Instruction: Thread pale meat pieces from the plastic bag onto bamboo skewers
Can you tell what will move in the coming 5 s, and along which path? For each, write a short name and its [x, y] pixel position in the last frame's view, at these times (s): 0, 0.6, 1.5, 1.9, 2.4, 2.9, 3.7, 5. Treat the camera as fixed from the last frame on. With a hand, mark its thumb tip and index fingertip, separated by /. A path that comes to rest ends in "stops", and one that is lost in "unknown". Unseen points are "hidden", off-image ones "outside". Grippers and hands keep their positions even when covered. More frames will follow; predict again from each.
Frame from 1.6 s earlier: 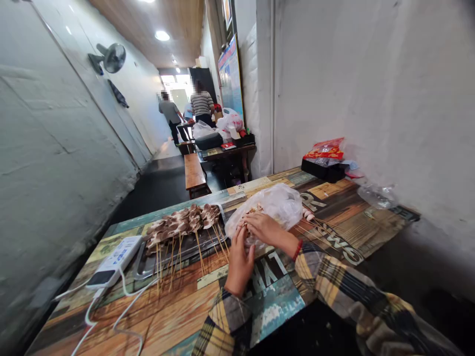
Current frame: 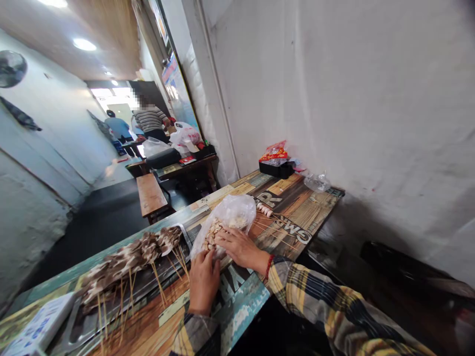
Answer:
bamboo skewer: [279, 237] [279, 237] [281, 232] [281, 230] [293, 269] [262, 266] [253, 249] [241, 259]
left hand: [216, 260]/[216, 250] [214, 258]/[217, 252] [226, 268]/[231, 262] [226, 269]/[231, 263] [240, 253]/[241, 250] [231, 239]/[234, 247] [212, 240]/[214, 239] [206, 244]/[204, 243]
right hand: [225, 250]/[214, 242] [277, 234]/[273, 230] [277, 227]/[278, 229] [283, 222]/[282, 222] [282, 261]/[277, 264] [238, 248]/[239, 256] [227, 233]/[229, 241] [222, 248]/[213, 246]

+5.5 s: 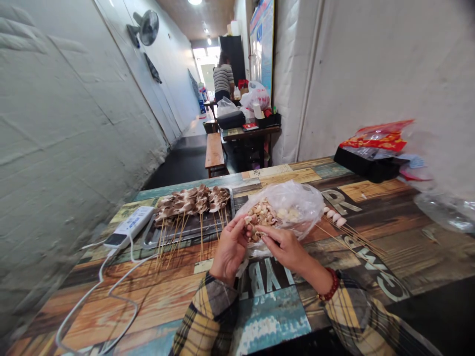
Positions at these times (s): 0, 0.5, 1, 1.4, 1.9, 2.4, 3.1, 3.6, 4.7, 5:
bamboo skewer: [286, 265] [285, 266] [285, 266] [294, 263] [310, 225] [315, 222] [308, 257] [288, 263] [291, 271] [292, 271]
left hand: [247, 220]/[248, 216] [248, 221]/[246, 215] [248, 221]/[244, 216] [248, 221]/[245, 216] [252, 223]/[251, 219] [255, 225]/[256, 223] [255, 223]/[255, 222] [246, 221]/[245, 217] stops
right hand: [264, 239]/[252, 228] [264, 238]/[252, 228] [264, 237]/[252, 231] [269, 228]/[263, 233] [292, 217]/[290, 218] [303, 211]/[303, 212] [269, 245]/[260, 249] [263, 251]/[255, 240] [265, 244]/[251, 233] [266, 243]/[253, 231]

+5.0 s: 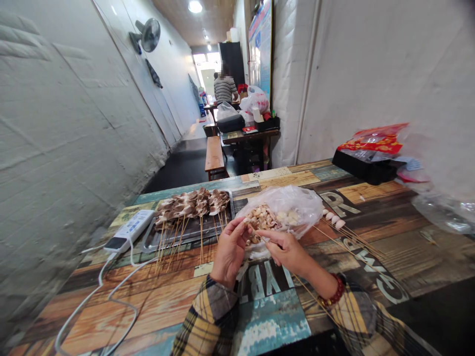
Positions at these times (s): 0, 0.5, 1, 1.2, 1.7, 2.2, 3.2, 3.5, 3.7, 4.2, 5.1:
bamboo skewer: [292, 274] [294, 271] [294, 274] [295, 275] [294, 279] [294, 285] [296, 264] [295, 260] [292, 259] [296, 261] [296, 269]
pale meat piece: [248, 226] [250, 223] [253, 226] [252, 224] [256, 238] [259, 239] [271, 223] [271, 220] [269, 219] [275, 218] [265, 228]
pale meat piece: hidden hidden hidden hidden hidden hidden hidden hidden [257, 207] [253, 208] [253, 224]
left hand: [246, 223]/[244, 220] [249, 224]/[246, 221] [253, 225]/[251, 222] [247, 222]/[252, 222] [251, 222]/[257, 231] [255, 225]/[260, 232] [251, 215]/[255, 213] [253, 210]/[257, 208] [255, 213]/[260, 209] [253, 212]/[255, 211] [254, 227]/[252, 220]

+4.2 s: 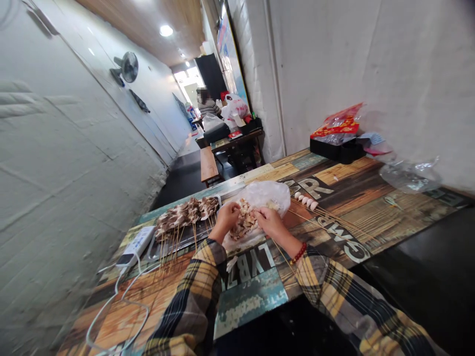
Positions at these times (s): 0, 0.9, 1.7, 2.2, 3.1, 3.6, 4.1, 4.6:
bamboo skewer: [277, 246] [272, 252] [270, 253] [266, 255] [267, 259] stops
pale meat piece: [255, 213] [245, 222] [242, 225] [238, 228] [238, 235] stops
pale meat piece: [238, 208] [234, 222] [233, 223] [236, 225] [235, 231] stops
left hand: [238, 212]/[241, 210] [234, 224]/[233, 218] [232, 224]/[232, 220] [227, 222]/[226, 218] [223, 222]/[225, 221] stops
right hand: [254, 213]/[252, 219] [246, 224]/[245, 229] [244, 226]/[241, 230] [241, 230]/[237, 233] [239, 236]/[235, 240] [240, 236]/[235, 239] [240, 235]/[236, 240] [241, 235]/[239, 240]

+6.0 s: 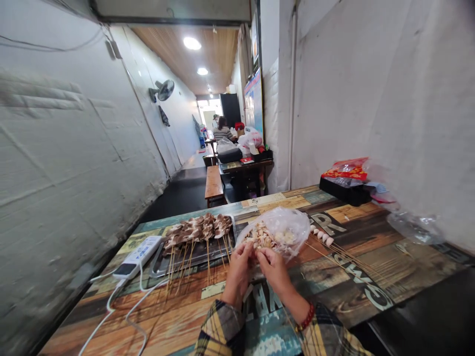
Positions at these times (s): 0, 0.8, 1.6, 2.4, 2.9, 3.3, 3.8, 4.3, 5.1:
bamboo skewer: [279, 293] [277, 315] [279, 312] [293, 303] [294, 280] [295, 274] [297, 272] [296, 280] [296, 278]
pale meat piece: [256, 250] [259, 257] [257, 257] [273, 253] [270, 244] [273, 239] [275, 240] [272, 244] [271, 244]
pale meat piece: [255, 246] [258, 252] [255, 253] [270, 249] [267, 241] [270, 237] [273, 236] [269, 241] [268, 241]
pale meat piece: hidden hidden hidden hidden hidden hidden hidden [248, 243] [254, 257]
left hand: [253, 243]/[254, 249] [257, 247]/[260, 247] [251, 241]/[257, 242] [251, 241]/[255, 240] [249, 246]/[252, 243] [261, 250]/[263, 244] [266, 250]/[266, 248] [248, 238]/[249, 238] [261, 271]/[265, 274]
right hand: [257, 251]/[255, 262] [260, 259]/[255, 268] [259, 256]/[255, 268] [274, 252]/[268, 258] [270, 246]/[271, 256] [276, 241]/[274, 249] [277, 240]/[273, 247] [272, 244]/[270, 252] [271, 245]/[270, 254]

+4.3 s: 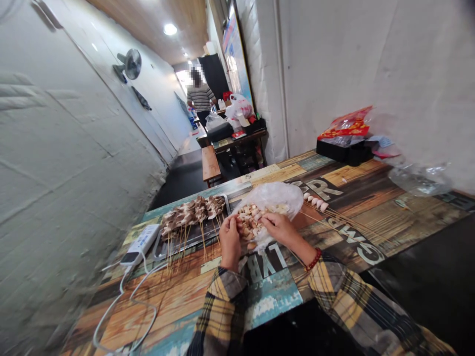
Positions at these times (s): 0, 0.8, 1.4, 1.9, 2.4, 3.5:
bamboo skewer: [286, 248] [286, 246] [286, 248] [284, 249] [279, 255] [280, 257]
pale meat piece: [261, 219] [260, 219] [258, 220] [256, 222] [249, 230] [250, 233]
pale meat piece: [258, 216] [257, 216] [255, 218] [253, 220] [246, 227] [246, 229]
pale meat piece: [237, 221] [244, 233] [237, 239] [243, 224] [237, 223] [235, 221]
left hand: [236, 216]/[238, 216] [252, 245]/[256, 247] [241, 238]/[238, 242] [242, 220]/[240, 217] [238, 221]/[237, 220] [233, 220]/[231, 220]
right hand: [261, 219]/[260, 226] [260, 219]/[260, 228] [259, 221]/[255, 228] [257, 223]/[253, 229] [254, 233]/[251, 240] [253, 235]/[251, 243]

